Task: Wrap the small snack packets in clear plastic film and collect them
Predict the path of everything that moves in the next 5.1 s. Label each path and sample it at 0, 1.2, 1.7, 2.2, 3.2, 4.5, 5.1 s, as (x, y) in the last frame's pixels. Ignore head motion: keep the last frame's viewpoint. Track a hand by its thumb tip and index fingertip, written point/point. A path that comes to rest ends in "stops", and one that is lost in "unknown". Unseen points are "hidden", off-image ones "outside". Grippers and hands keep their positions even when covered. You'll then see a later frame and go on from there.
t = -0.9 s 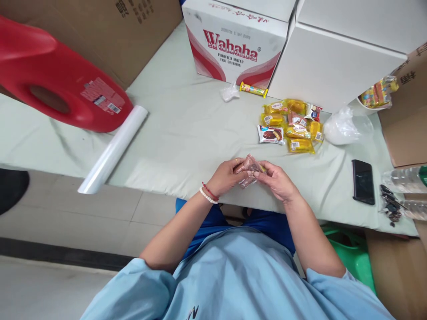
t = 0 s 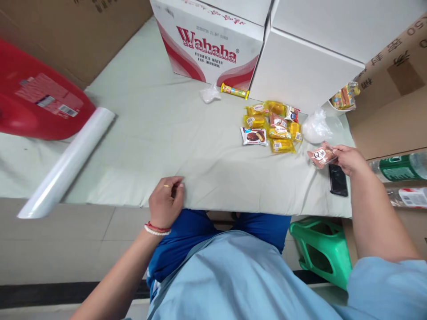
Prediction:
brown snack packet with round white logo in film: (322, 156) (311, 155) stops
clear plastic film sheet: (210, 93) (210, 93) (210, 93) (210, 93) (231, 133) (241, 136) (235, 131)
left hand: (181, 184)/(183, 179) (185, 187)/(189, 183) (184, 188)/(189, 185) (196, 135)/(198, 134) (229, 134)/(225, 138) (235, 142)/(229, 143) (223, 131)/(217, 136)
right hand: (329, 152)/(325, 152) (347, 125)/(345, 123) (335, 127)/(334, 125) (277, 104)/(274, 105) (240, 143)/(236, 144) (252, 132)/(254, 137) (246, 138)/(250, 139)

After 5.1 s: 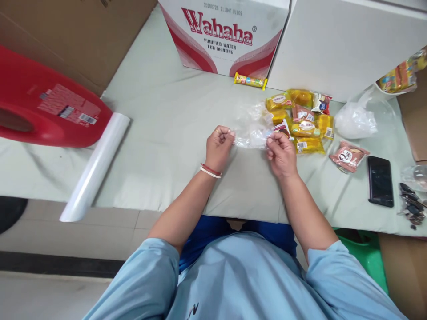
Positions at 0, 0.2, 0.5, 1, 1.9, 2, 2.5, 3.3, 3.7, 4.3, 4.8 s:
clear plastic film sheet: (252, 132) (255, 129) (249, 137) (242, 146) (244, 137) (244, 137) (246, 148) (253, 146) (255, 143) (247, 146) (257, 139)
left hand: (238, 133)/(231, 137) (235, 132)/(230, 137) (243, 138)/(238, 141) (248, 146)/(238, 147) (246, 145)/(236, 148) (246, 146)/(235, 148) (246, 146)/(235, 147) (238, 146)/(225, 144) (233, 142)/(218, 141) (223, 136)/(210, 135) (220, 132)/(211, 133)
right hand: (266, 139)/(269, 139) (276, 137)/(278, 136) (268, 138)/(270, 138) (253, 146)/(255, 145) (251, 150)/(255, 150) (253, 148)/(257, 151) (262, 143)/(264, 147) (279, 142)/(273, 133) (282, 137)/(281, 131) (280, 142)/(268, 138) (305, 151)/(308, 146)

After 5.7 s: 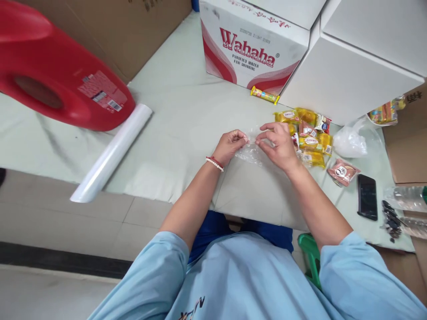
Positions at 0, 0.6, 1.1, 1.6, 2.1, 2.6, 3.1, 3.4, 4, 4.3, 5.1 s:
clear plastic film sheet: (257, 149) (259, 155) (261, 174) (262, 173) (266, 155) (257, 158) (258, 153) (251, 156) (260, 170) stops
left hand: (252, 140)/(246, 141) (257, 136)/(247, 145) (237, 131)/(234, 136) (253, 162)/(264, 156) (249, 137)/(245, 147) (236, 139)/(231, 146) (245, 144)/(245, 150) (239, 143)/(238, 149) (245, 155)/(248, 148) (244, 172)/(246, 156) (232, 173)/(236, 157)
right hand: (255, 142)/(255, 141) (261, 165)/(258, 166) (258, 209)/(253, 205) (261, 186)/(272, 168) (287, 171)/(285, 172) (290, 178)/(291, 181) (288, 158)/(289, 144) (263, 168)/(257, 163) (282, 194)/(272, 193) (283, 202)/(272, 200) (238, 211)/(227, 199)

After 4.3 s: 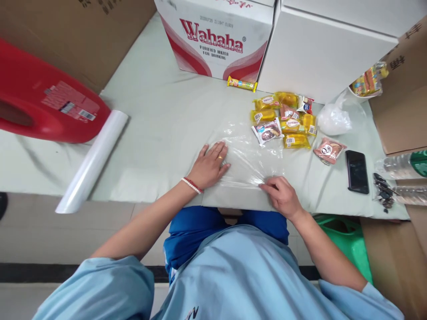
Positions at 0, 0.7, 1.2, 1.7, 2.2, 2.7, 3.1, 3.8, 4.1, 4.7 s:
clear plastic film sheet: (248, 160) (245, 161) (254, 164) (247, 166) (249, 169) (248, 169) (249, 166) (240, 169) stops
white chocolate pie packet: (267, 132) (267, 132) (267, 132) (267, 132) (267, 132) (263, 134) (344, 113) (244, 159) (252, 156) (237, 161)
left hand: (229, 165)/(230, 149) (217, 167)/(220, 151) (246, 170)/(250, 165) (217, 141)/(220, 140) (240, 157)/(235, 141) (245, 164)/(237, 143) (244, 165)/(238, 144) (226, 151)/(230, 139) (227, 152)/(232, 142) (226, 146)/(228, 138)
right hand: (270, 189)/(259, 188) (226, 204)/(215, 193) (221, 209)/(217, 196) (213, 209)/(206, 191) (268, 180)/(264, 168) (276, 138)/(265, 124) (344, 124)/(346, 106) (251, 157)/(252, 147) (255, 163)/(251, 146) (241, 167)/(235, 154)

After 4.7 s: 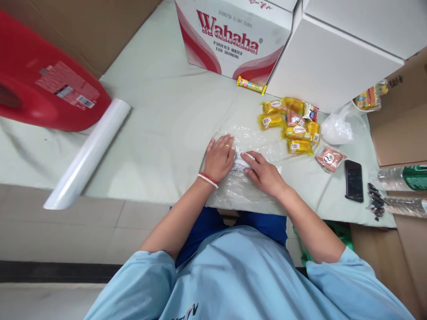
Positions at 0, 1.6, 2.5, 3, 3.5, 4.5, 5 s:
long yellow candy bar: (252, 85) (252, 85) (252, 85) (251, 109) (251, 145) (250, 162) (253, 164)
left hand: (233, 147)/(234, 138) (236, 149)/(238, 146) (236, 150)/(238, 147) (236, 150)/(237, 144) (226, 140)/(234, 138) (241, 159)/(248, 153) (245, 166)/(253, 164)
right hand: (247, 170)/(241, 155) (301, 114)/(300, 108) (292, 121)/(294, 113) unknown

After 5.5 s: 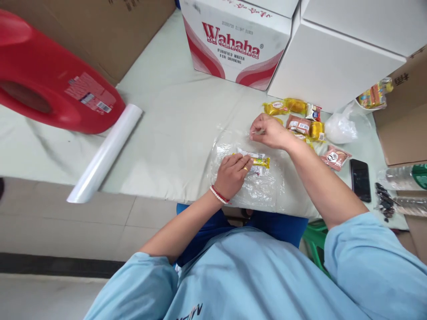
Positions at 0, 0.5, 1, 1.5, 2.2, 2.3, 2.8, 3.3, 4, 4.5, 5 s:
clear plastic film sheet: (251, 171) (248, 176) (246, 176) (243, 173) (253, 165) (253, 164) (253, 162) (254, 171) (251, 169) (254, 170) (257, 170)
white chocolate pie packet: (256, 166) (250, 168) (243, 161) (244, 160) (249, 162) (249, 163) (250, 162) (247, 169) (245, 169) (248, 170) (250, 170)
long yellow candy bar: (255, 162) (246, 162) (248, 152) (250, 150) (257, 153) (258, 152) (256, 148) (251, 155) (249, 156) (251, 157) (254, 159)
left hand: (248, 166)/(256, 162) (249, 168)/(250, 170) (232, 162)/(237, 159) (231, 195)/(237, 194) (248, 150)/(248, 152) (249, 149)/(248, 151) (247, 156)/(249, 158) (244, 154)/(246, 156) (241, 143)/(242, 146) (241, 143)/(242, 147) (242, 146)/(244, 149)
right hand: (252, 137)/(250, 137) (256, 167)/(243, 166) (254, 163)/(244, 164) (256, 162)/(245, 154) (254, 168)/(247, 170) (254, 167)/(247, 170) (264, 167)/(249, 157) (266, 171)/(247, 160) (259, 172)/(245, 165) (270, 164)/(256, 158) (278, 163)/(279, 164)

